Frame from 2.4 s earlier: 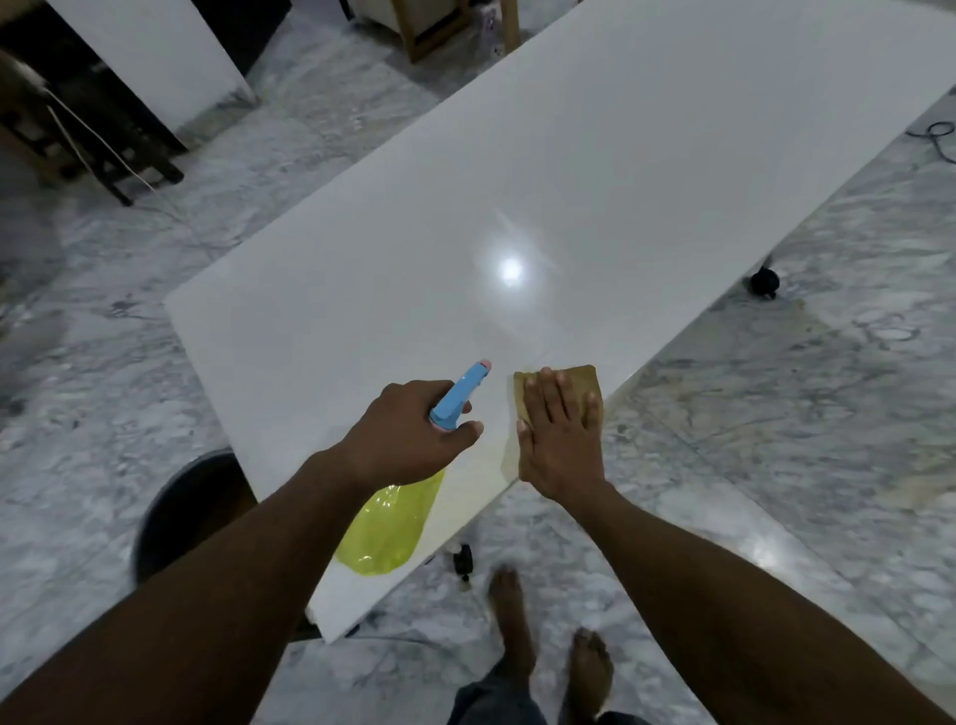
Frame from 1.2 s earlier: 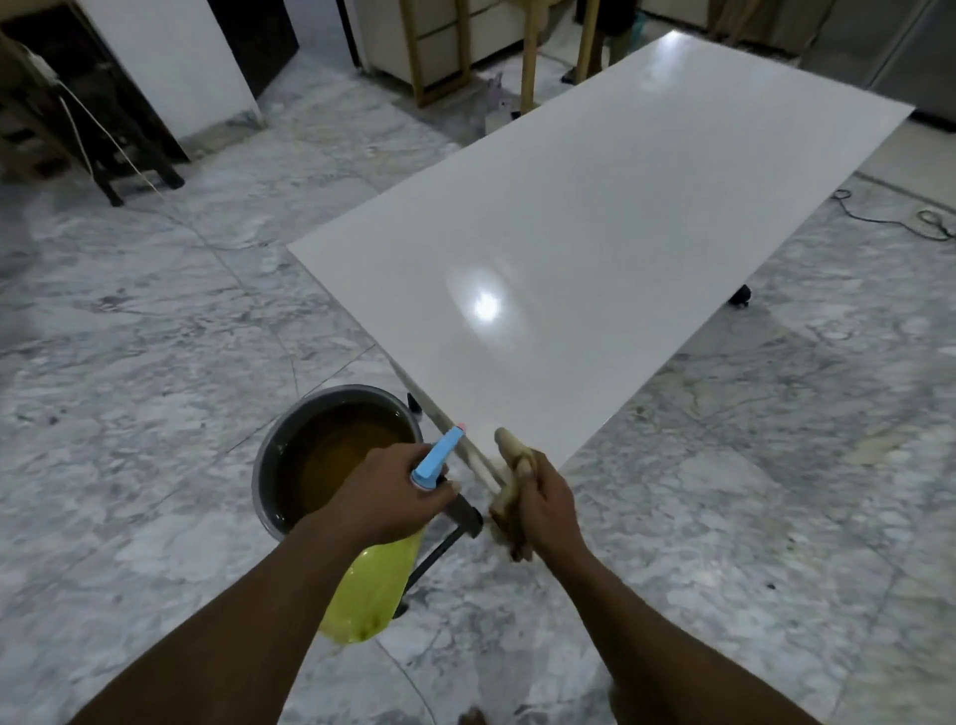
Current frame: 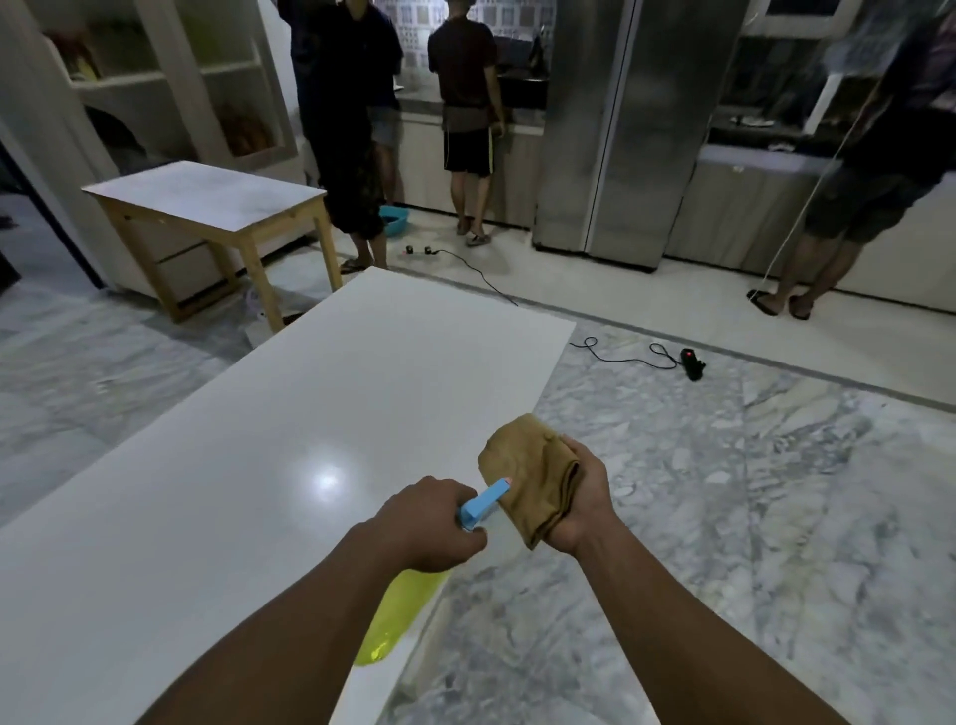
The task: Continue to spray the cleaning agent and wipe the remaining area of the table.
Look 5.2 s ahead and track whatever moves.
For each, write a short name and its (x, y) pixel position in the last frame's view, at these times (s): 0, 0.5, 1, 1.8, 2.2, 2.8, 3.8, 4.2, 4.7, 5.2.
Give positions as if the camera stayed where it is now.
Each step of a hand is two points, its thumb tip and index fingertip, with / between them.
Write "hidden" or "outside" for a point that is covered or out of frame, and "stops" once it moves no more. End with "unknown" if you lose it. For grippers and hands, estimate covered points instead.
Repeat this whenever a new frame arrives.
yellow spray bottle with blue nozzle: (417, 586) (477, 391) (508, 346) (421, 467) (274, 640) outside hidden hidden hidden hidden
folded tan cloth: (530, 475) (575, 347) (567, 313) (515, 410) (441, 541) outside outside outside outside hidden
left hand: (482, 532)/(455, 532) (523, 359)/(512, 362) (541, 323)/(531, 327) (467, 423)/(455, 426) (351, 563)/(339, 560) outside unknown
right hand: (554, 438)/(512, 445) (578, 335)/(582, 337) (560, 310)/(570, 310) (503, 419)/(518, 405) (426, 556)/(452, 528) outside outside outside outside unknown

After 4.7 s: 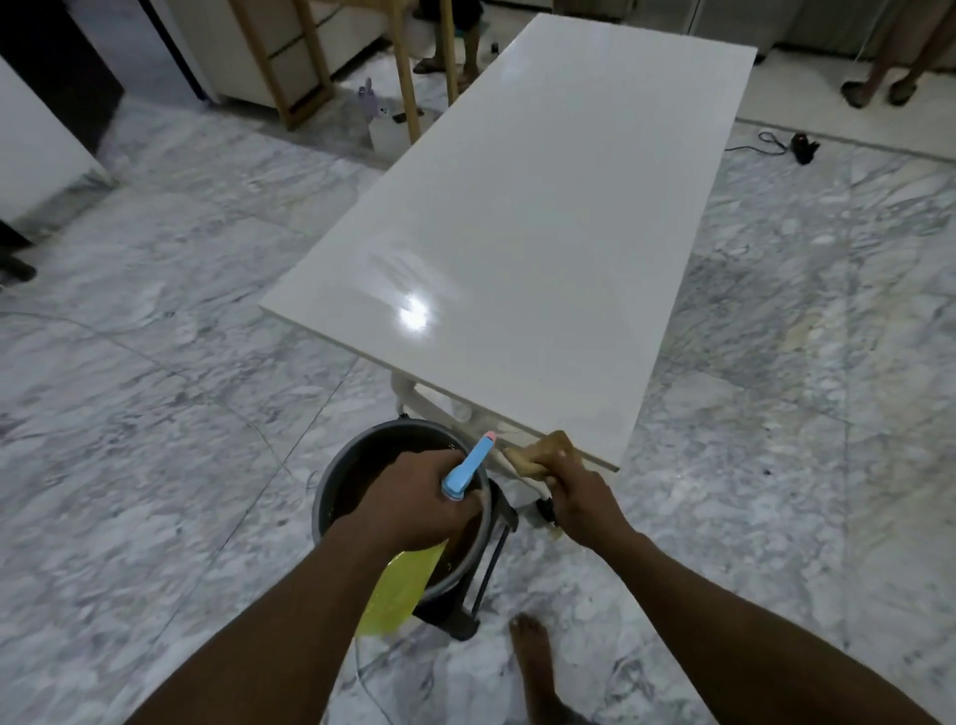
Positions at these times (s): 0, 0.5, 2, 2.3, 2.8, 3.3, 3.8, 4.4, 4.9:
yellow spray bottle with blue nozzle: (411, 565) (77, 667) outside (45, 253) (223, 189) (327, 187) (308, 166) (298, 147) (333, 136)
folded tan cloth: (538, 457) (315, 486) (162, 287) (242, 288) (408, 271) (491, 309) (325, 292) (257, 230) (402, 246)
left hand: (483, 491)/(466, 488) (188, 564)/(181, 546) (33, 241)/(50, 239) (99, 226)/(117, 224) (274, 175)/(288, 177) (374, 191)/(386, 190) (329, 178)/(344, 184) (310, 158)/(326, 164) (361, 140)/(378, 146)
right hand: (550, 476)/(536, 460) (302, 476)/(318, 462) (163, 272)/(178, 275) (246, 272)/(261, 272) (418, 261)/(425, 256) (469, 315)/(489, 306) (295, 289)/(329, 287) (263, 239)/(269, 228) (382, 255)/(404, 251)

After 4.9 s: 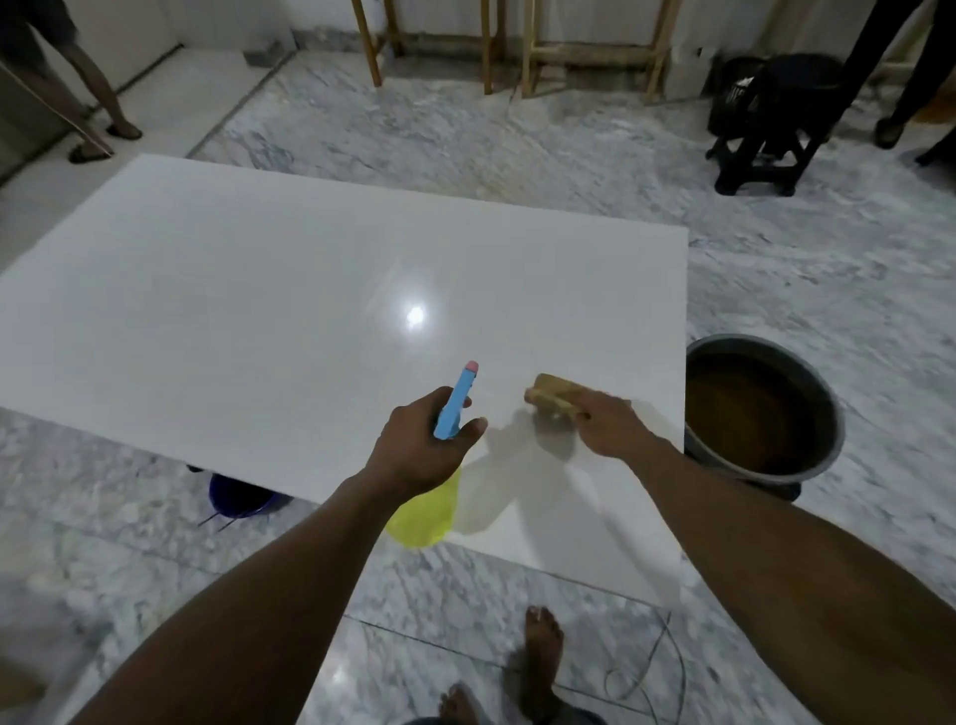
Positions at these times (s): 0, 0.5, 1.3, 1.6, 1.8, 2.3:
yellow spray bottle with blue nozzle: (429, 502) (398, 509) (418, 423) (472, 399) (466, 409) (473, 402)
folded tan cloth: (556, 398) (541, 533) (593, 417) (597, 390) (566, 415) (565, 412)
left hand: (480, 415)/(466, 404) (459, 432)/(450, 418) (462, 349)/(459, 336) (503, 335)/(498, 321) (495, 350)/(487, 338) (500, 359)/(488, 339)
right hand: (582, 412)/(556, 399) (531, 589)/(513, 543) (609, 391)/(605, 382) (584, 406)/(602, 370) (518, 434)/(530, 414) (524, 441)/(539, 408)

